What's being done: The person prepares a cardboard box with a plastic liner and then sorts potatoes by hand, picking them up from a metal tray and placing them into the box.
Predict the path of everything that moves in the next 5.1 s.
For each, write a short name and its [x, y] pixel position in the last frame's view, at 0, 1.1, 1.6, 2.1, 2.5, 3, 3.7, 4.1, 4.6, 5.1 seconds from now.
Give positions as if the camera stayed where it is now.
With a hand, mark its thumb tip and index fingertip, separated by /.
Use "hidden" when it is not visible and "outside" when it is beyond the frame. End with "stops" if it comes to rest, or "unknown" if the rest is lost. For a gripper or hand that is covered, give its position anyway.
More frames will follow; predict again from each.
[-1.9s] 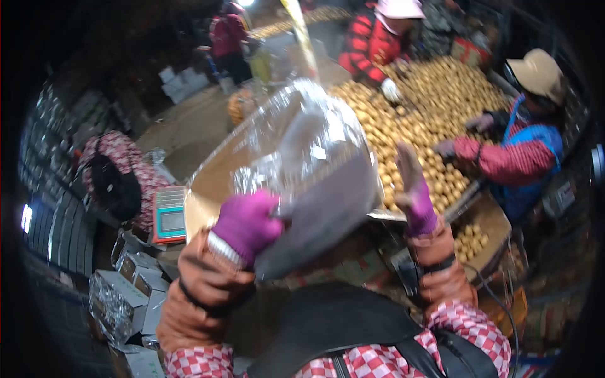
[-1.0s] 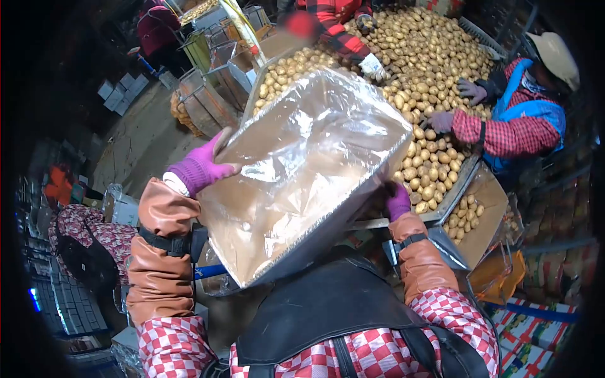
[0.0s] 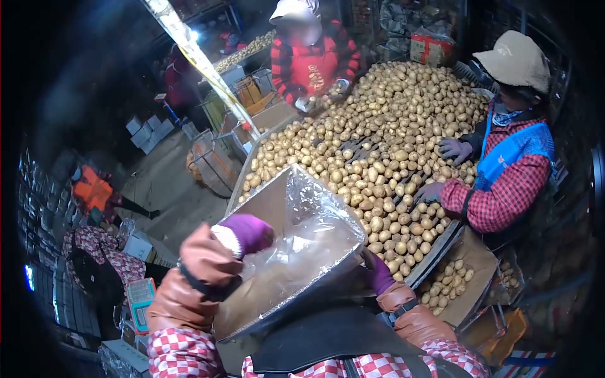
cardboard box with plastic liner: [288, 255] [236, 366] [230, 285] [230, 278] [226, 274] [221, 254] stops
round yellow potato: hidden hidden hidden hidden hidden hidden [308, 254] [318, 263] [329, 258] hidden
left hand: [267, 245]/[266, 240] [183, 356]/[178, 353] [221, 295]/[218, 294] [225, 288]/[221, 287] [218, 274]/[213, 269] [271, 247]/[269, 232] [270, 234]/[273, 227] [292, 245]/[290, 242] [288, 240]/[284, 234] [296, 239]/[295, 230]
right hand: [357, 269]/[361, 248] [359, 266]/[361, 250] [358, 265]/[357, 246] [356, 260]/[357, 243] [357, 258]/[360, 241] [331, 256]/[337, 239] [303, 258]/[305, 243] [320, 255]/[317, 253] [317, 267]/[331, 252] [307, 269]/[309, 261]

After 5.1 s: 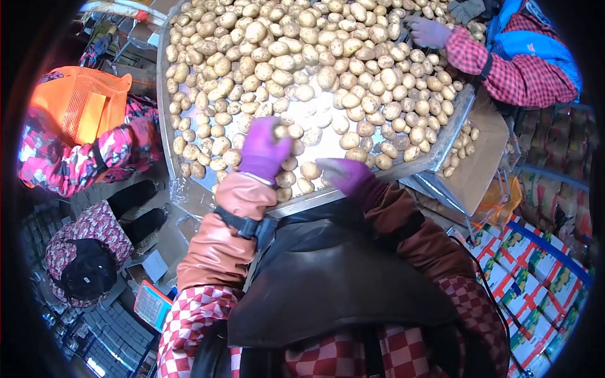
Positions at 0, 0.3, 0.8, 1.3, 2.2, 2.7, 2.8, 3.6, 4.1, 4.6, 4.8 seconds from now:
small yellow potato: hidden hidden hidden [337, 141] [469, 241] hidden hidden hidden hidden hidden hidden
oval yellow potato: hidden hidden hidden hidden hidden [365, 170] [393, 168] [368, 152] [318, 165] [480, 154] hidden
left hand: [287, 135]/[279, 121] [273, 118]/[270, 105] [267, 140]/[260, 126] [343, 150]/[336, 125] [305, 123]/[316, 106] [340, 130]/[333, 118] [265, 121]/[259, 109] [228, 188]/[217, 175] [226, 199]/[209, 190] [247, 175]/[234, 158] [260, 169]/[247, 155]
right hand: [326, 177]/[320, 162] [330, 112]/[330, 98] [340, 144]/[340, 139] [340, 128]/[317, 129] [470, 239]/[470, 233] [365, 171]/[353, 153] [404, 163]/[385, 154] [371, 155]/[370, 146] [319, 178]/[317, 152] [476, 163]/[457, 145] [418, 147]/[402, 135]

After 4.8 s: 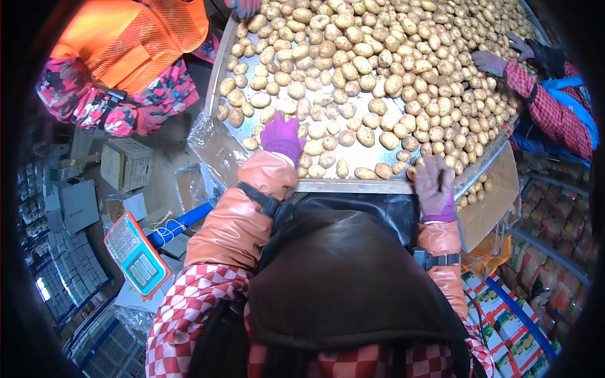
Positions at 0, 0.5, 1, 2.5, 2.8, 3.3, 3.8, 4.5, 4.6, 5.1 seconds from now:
round yellow potato: hidden [296, 130] [429, 167] hidden hidden hidden hidden hidden hidden hidden
oval yellow potato: hidden hidden hidden [292, 92] [354, 122] hidden hidden hidden hidden hidden
round yellow potato: hidden hidden hidden hidden [350, 146] [496, 182] hidden hidden hidden hidden
round yellow potato: hidden hidden hidden hidden hidden hidden hidden [392, 148] [449, 167] hidden
left hand: [302, 141]/[294, 123] [298, 145]/[287, 125] [362, 132]/[363, 114] [300, 100]/[291, 79] [290, 80]/[267, 68] [330, 147]/[325, 118] [265, 110]/[253, 98] [306, 119]/[304, 97] [286, 134]/[281, 120] [285, 152]/[282, 139]
right hand: [450, 170]/[438, 157] [354, 135]/[341, 135] [444, 163]/[431, 149] [357, 125]/[342, 117] [346, 143]/[338, 134] [496, 187]/[480, 166] [351, 115]/[363, 90] [391, 143]/[389, 129] [456, 159]/[448, 146] [413, 126]/[416, 113]

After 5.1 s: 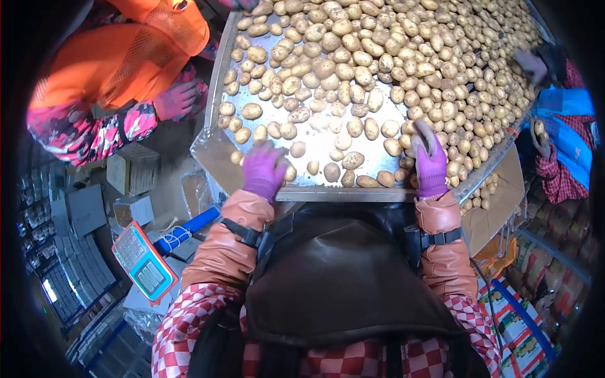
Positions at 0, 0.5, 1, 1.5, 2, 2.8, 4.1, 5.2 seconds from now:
left hand: [285, 164]/[282, 150] [333, 137]/[339, 114] [291, 184]/[288, 164] [290, 148]/[288, 131] [342, 146]/[347, 123] [326, 135]/[326, 121] [324, 176]/[330, 156] [264, 172]/[259, 157]
right hand: [414, 138]/[418, 122] [349, 178]/[346, 160] [383, 104]/[390, 86] [333, 177]/[328, 154] [353, 180]/[355, 154] [386, 159]/[402, 140] [491, 196]/[477, 175] [380, 149]/[389, 125]

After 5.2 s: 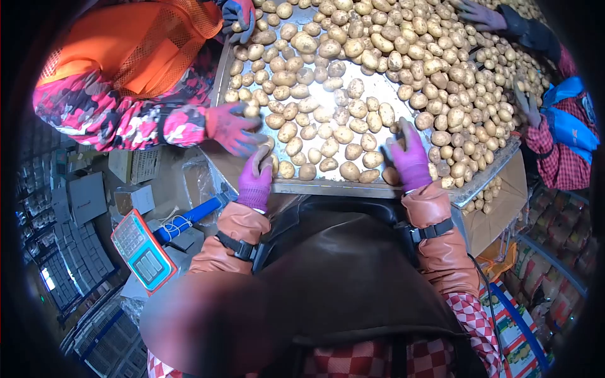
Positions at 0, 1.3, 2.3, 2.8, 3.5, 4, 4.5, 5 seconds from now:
left hand: [269, 163]/[264, 147] [295, 93]/[285, 75] [349, 123]/[349, 92] [306, 154]/[299, 130] [334, 97]/[339, 72] [339, 113]/[342, 86] [309, 82]/[298, 69] [353, 169]/[360, 144]
right hand: [386, 145]/[397, 121] [352, 157]/[357, 130] [503, 214]/[491, 192] [442, 145]/[429, 134] [355, 167]/[359, 140] [377, 153]/[375, 136] [428, 165]/[416, 154] [428, 152]/[427, 138]

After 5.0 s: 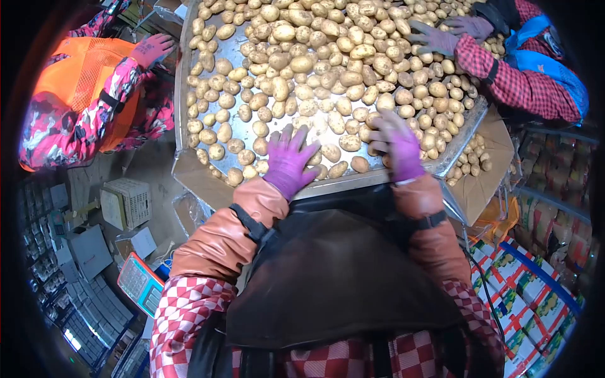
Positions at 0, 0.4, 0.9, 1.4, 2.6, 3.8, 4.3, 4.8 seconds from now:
left hand: [313, 166]/[313, 139] [269, 118]/[261, 101] [366, 134]/[364, 113] [286, 146]/[279, 118] [279, 121]/[282, 100] [289, 137]/[285, 119] [276, 147]/[270, 122] [280, 160]/[274, 141]
right hand: [383, 127]/[381, 114] [339, 167]/[338, 165] [378, 135]/[363, 124] [467, 154]/[468, 146] [324, 167]/[317, 144] [348, 120]/[350, 102] [411, 126]/[413, 112] [360, 136]/[362, 115]

